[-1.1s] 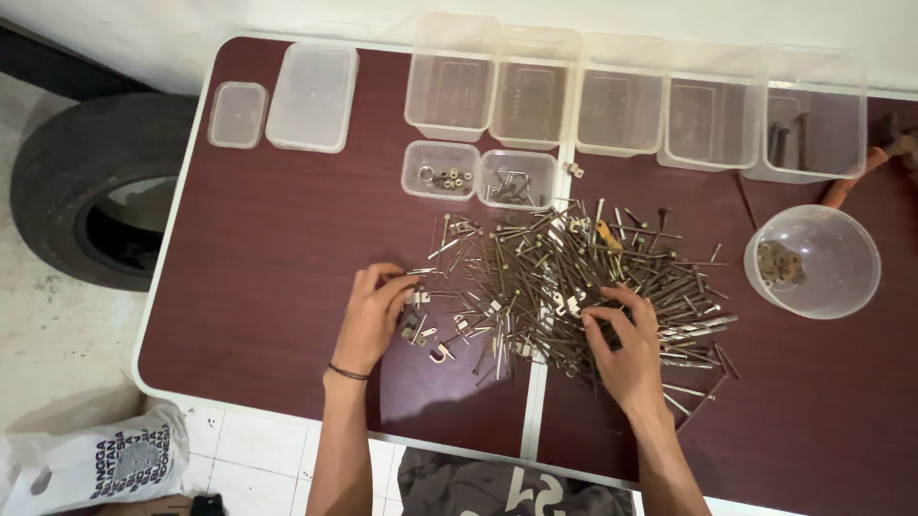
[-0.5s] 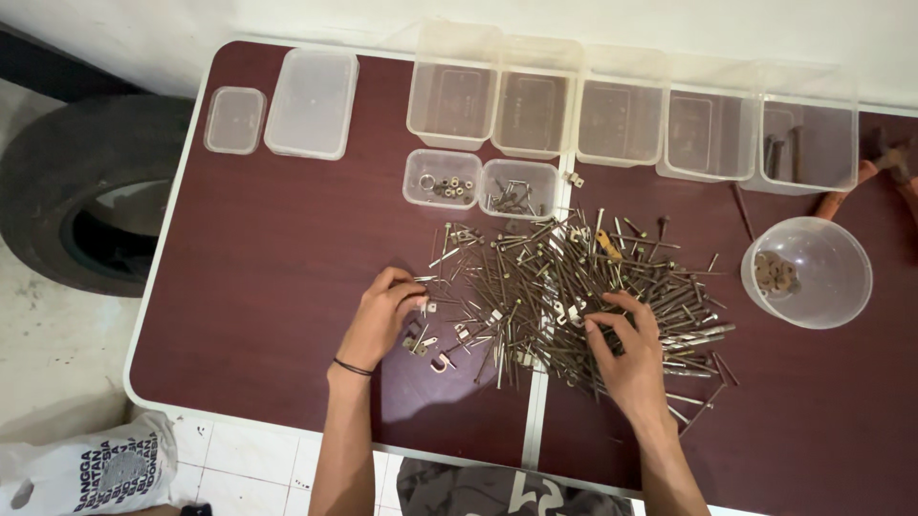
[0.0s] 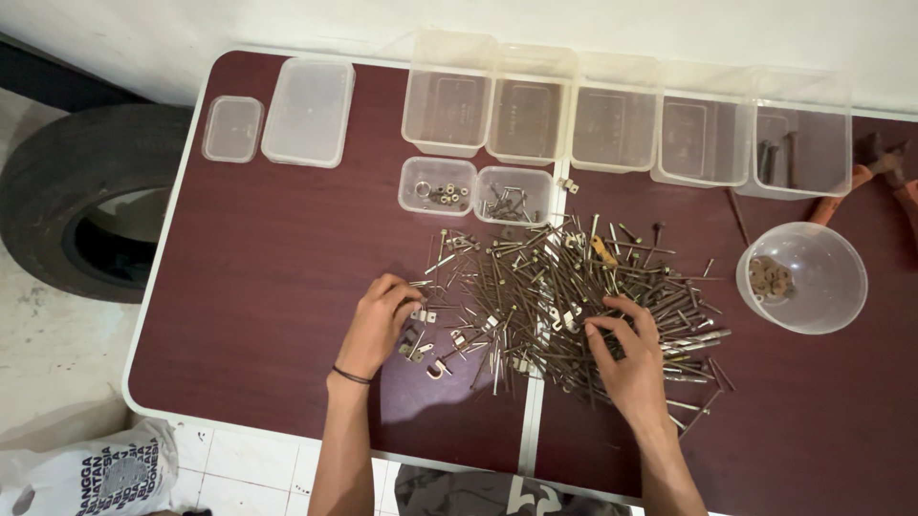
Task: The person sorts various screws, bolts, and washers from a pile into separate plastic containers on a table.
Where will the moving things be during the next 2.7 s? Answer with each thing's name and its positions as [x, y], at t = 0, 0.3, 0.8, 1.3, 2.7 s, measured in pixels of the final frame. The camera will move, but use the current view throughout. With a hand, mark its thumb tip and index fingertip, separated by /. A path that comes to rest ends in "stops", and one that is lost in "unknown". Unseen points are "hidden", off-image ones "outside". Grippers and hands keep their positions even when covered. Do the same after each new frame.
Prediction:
small dark metal bolt: [419, 302] [482, 304] [555, 336] [595, 333] [760, 153]
left hand: [419, 304]/[417, 295] [481, 311]/[478, 295] [557, 345]/[557, 328] [584, 347]/[587, 332] [525, 306]/[525, 297]
right hand: [590, 330]/[594, 319] [580, 331]/[582, 323] [563, 345]/[559, 324] [603, 337]/[599, 325] [761, 145]/[762, 140]

